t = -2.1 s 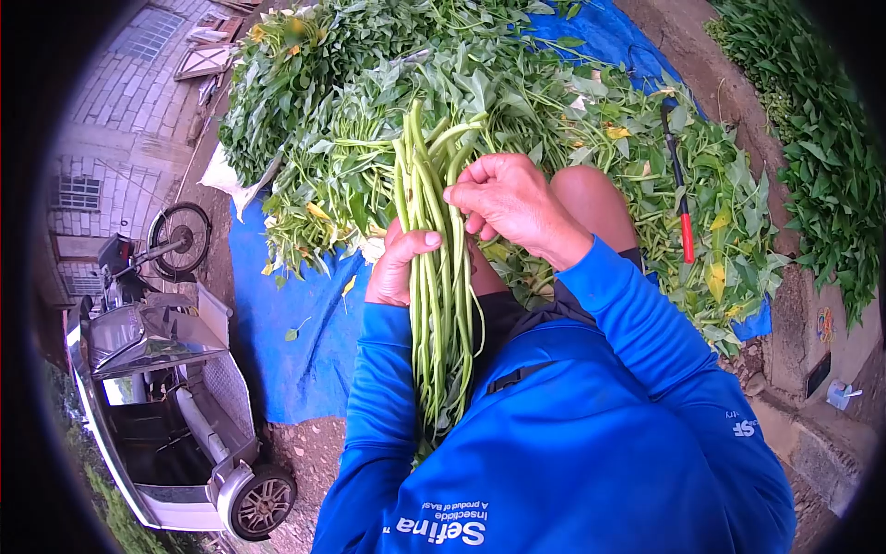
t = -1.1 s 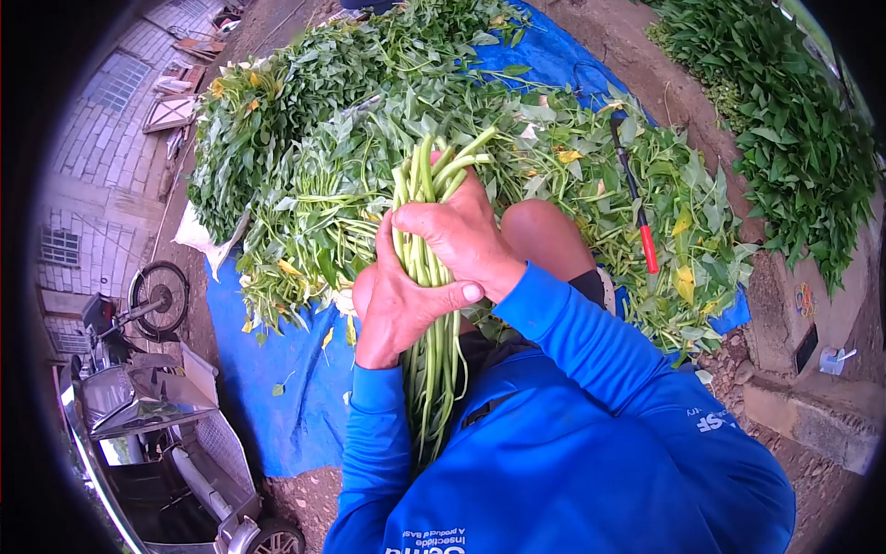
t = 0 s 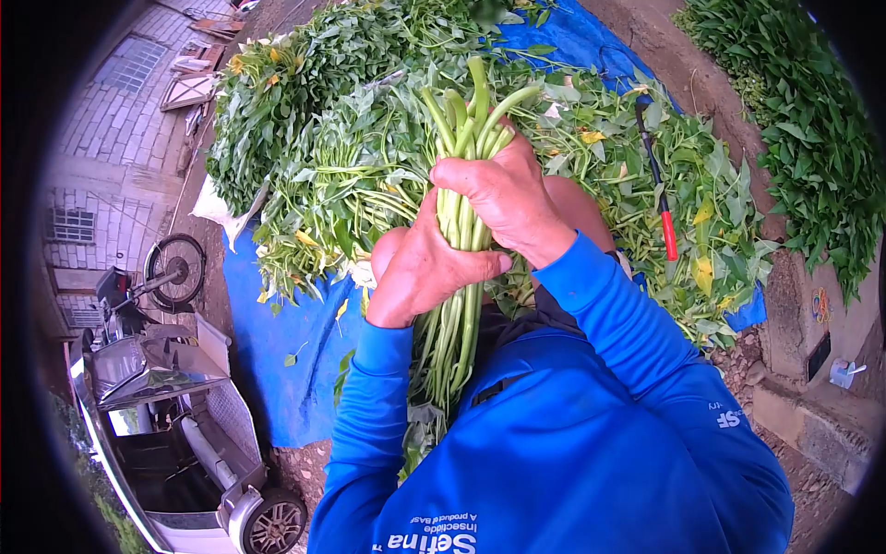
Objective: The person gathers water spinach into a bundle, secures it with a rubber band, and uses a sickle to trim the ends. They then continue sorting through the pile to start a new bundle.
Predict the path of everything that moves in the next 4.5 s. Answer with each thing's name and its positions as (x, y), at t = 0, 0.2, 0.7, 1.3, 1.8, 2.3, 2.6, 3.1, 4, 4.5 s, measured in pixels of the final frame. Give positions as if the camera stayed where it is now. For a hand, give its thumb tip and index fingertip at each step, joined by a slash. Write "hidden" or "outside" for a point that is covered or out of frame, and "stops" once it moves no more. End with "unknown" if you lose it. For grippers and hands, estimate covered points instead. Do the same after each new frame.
large water spinach bundle: (455, 263) (435, 263) (198, 363) (482, 309) (502, 296) (501, 296) (502, 289) (527, 276) (566, 268) (545, 292)
sickle with red handle: (656, 177) (656, 177) (656, 177) (657, 168) (674, 153) (719, 146) (724, 145) (703, 229) (689, 287) (692, 279)
left hand: (514, 261)/(471, 189) (473, 254)/(475, 222) (155, 354)/(145, 314) (529, 304)/(531, 276) (547, 287)/(551, 265) (544, 285)/(550, 265) (550, 275)/(553, 254) (566, 271)/(575, 239) (598, 283)/(606, 253) (586, 280)/(598, 237)
right hand: (436, 173)/(443, 122) (392, 173)/(420, 112) (666, 168)/(674, 172) (656, 184)/(662, 179) (682, 185)/(705, 159) (735, 197)/(730, 189) (725, 196)/(717, 189) (714, 267)/(693, 240) (699, 310)/(694, 286) (689, 295)/(695, 284)

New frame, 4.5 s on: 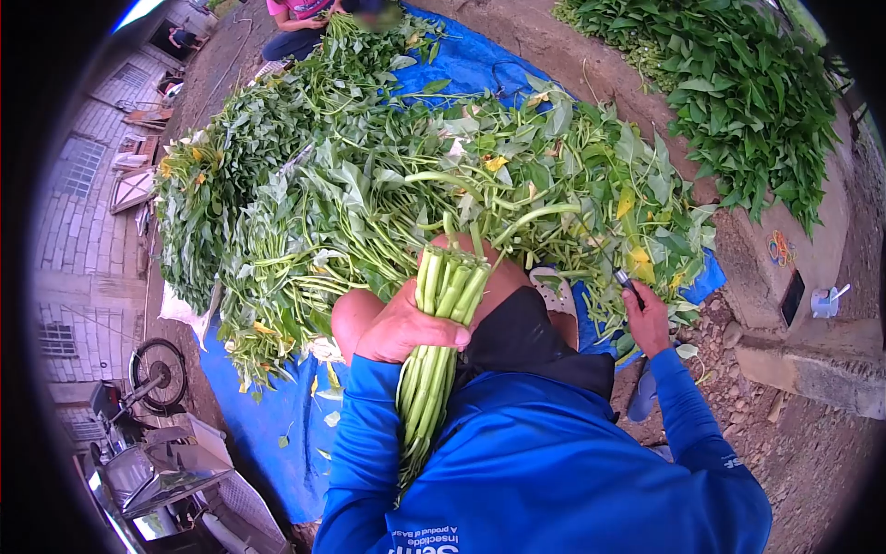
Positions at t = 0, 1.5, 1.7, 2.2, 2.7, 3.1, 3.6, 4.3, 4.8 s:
large water spinach bundle: (432, 360) (397, 388) (401, 379) (379, 393) (337, 427) (207, 476) (329, 371) (438, 374) (447, 396)
sickle with red handle: (622, 278) (619, 245) stops
left hand: (466, 341)/(477, 292) (429, 337)/(434, 303) (439, 328)/(446, 291) (403, 339)/(365, 284) (357, 378)/(341, 350) (148, 445)/(140, 422) (382, 377)/(371, 342) (461, 354)/(460, 333) (486, 364)/(484, 313)
right hand: (623, 295)/(628, 282) (579, 155)/(624, 112) (436, 310)/(421, 223) (352, 291)/(346, 254) (267, 344)/(262, 286) (331, 320)/(324, 304) (650, 290)/(646, 287) (775, 244)/(776, 243) (819, 222)/(824, 217)

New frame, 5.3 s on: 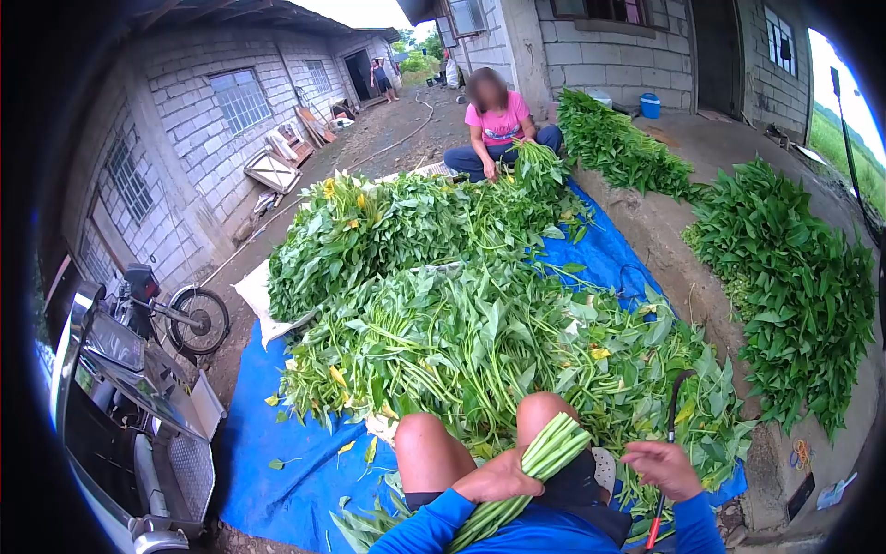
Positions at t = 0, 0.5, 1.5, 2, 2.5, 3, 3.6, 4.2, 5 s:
large water spinach bundle: (498, 504) (484, 501) (512, 494) (516, 494) (533, 487) (520, 485) (514, 484) (486, 462) (440, 448)
green rubber band: hidden hidden hidden (554, 435) (586, 431) (527, 449) (541, 428) (502, 440) (454, 410)
left hand: (546, 489)/(560, 457) (546, 474)/(530, 420) (543, 431)/(535, 436) (560, 430)/(556, 445) (567, 426)/(556, 448) (548, 465)/(539, 464) (509, 420)/(521, 447) (506, 472)/(517, 444) (452, 446)/(458, 397)
right hand: (634, 464)/(630, 443) (525, 438)/(526, 419) (551, 455)/(566, 433) (553, 458)/(570, 434) (634, 448)/(609, 437) (526, 460)/(517, 441) (591, 411)/(558, 444) (519, 398)/(525, 378) (444, 348)/(476, 317)

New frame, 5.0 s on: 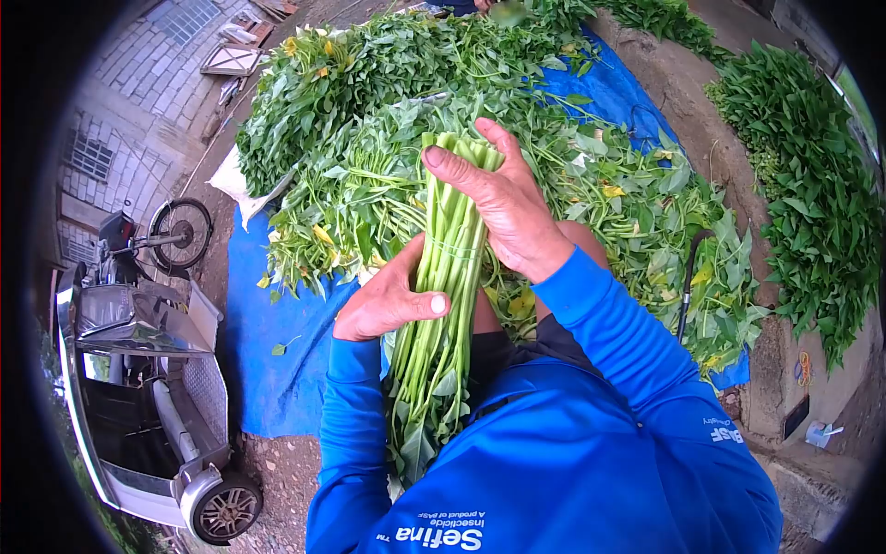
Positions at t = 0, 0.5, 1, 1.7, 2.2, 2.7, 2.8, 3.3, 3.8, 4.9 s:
large water spinach bundle: (438, 305) (355, 138) (394, 19) (512, 27) (465, 58) (187, 238) (208, 242) (391, 175) (709, 158) hidden
green rubber band: (453, 249) outside outside outside outside (129, 152) (154, 175) hidden (710, 26) hidden
left hand: (454, 302)/(457, 232) outside outside outside (327, 10)/(344, 14) (89, 189)/(147, 65) (83, 236)/(140, 69) unknown
right hand: (433, 159)/(474, 126) (319, 148)/(349, 58) (344, 45)/outside (473, 50)/outside (426, 95)/outside (249, 332)/(269, 50) (234, 343)/(223, 132) (400, 324)/(402, 39) (680, 259)/(735, 151) (596, 131)/(600, 132)

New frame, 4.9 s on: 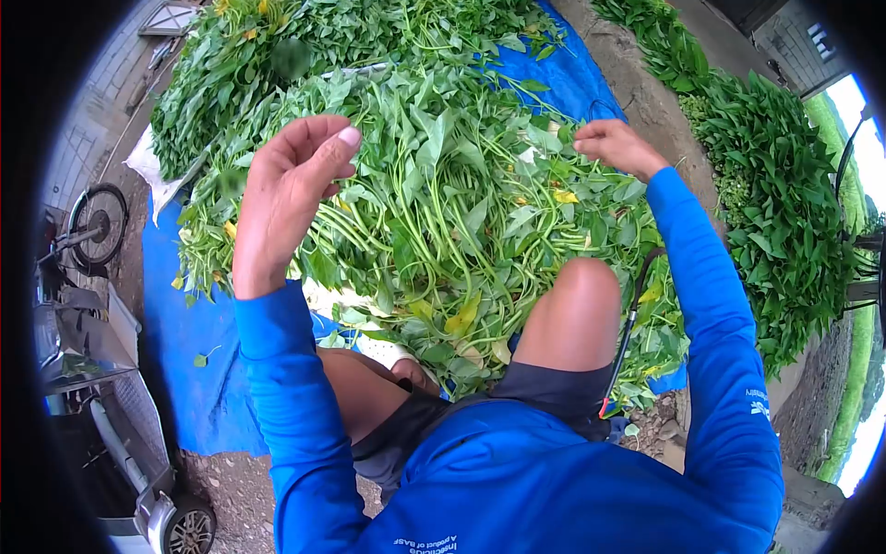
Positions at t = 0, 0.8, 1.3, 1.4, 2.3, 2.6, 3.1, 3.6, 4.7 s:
small bunch of water spinach stems: hidden (463, 228) (478, 168) (494, 166) (361, 197) (351, 211) (453, 229) (472, 236) (278, 199)
left hand: (353, 133)/(348, 125) (343, 213)/(350, 214) (463, 238)/(450, 230) (472, 246)/(456, 236) (339, 208)/(363, 226) (325, 225)/(354, 241) (425, 236)/(455, 259) (458, 226)/(483, 246) (249, 165)/(267, 173)
right hand: (576, 145)/(577, 145) (457, 219)/(455, 210) (500, 195)/(488, 181) (504, 184)/(484, 172) (577, 198)/(564, 186) (536, 218)/(525, 208) (499, 226)/(512, 184) (483, 213)/(469, 206) (583, 209)/(591, 192)

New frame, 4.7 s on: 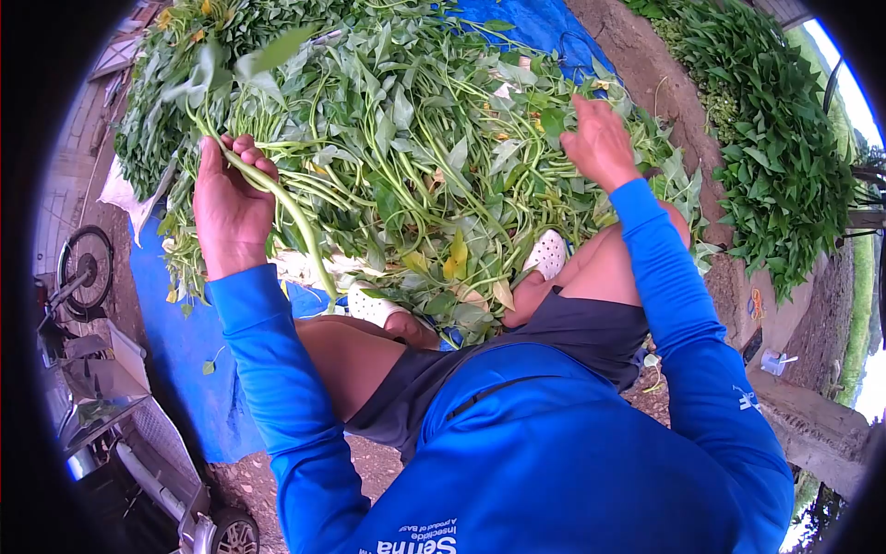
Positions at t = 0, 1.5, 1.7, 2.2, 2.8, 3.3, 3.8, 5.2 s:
small bunch of water spinach stems: (242, 166) (359, 147) (379, 156) (346, 177) (315, 174) (300, 196) (229, 212) (337, 189)
left hand: (207, 141)/(226, 142) (380, 144)/(392, 157) (379, 150)/(401, 153) (333, 139)/(354, 154) (270, 137)/(300, 139) (281, 148)/(299, 171) (193, 175)/(219, 187) (325, 151)/(352, 167)
right hand: (567, 127)/(574, 110) (415, 157)/(408, 135) (403, 169)/(397, 135) (417, 214)/(420, 205) (417, 247)/(402, 253) (416, 293)/(424, 291) (408, 216)/(411, 212) (385, 223)/(379, 201)

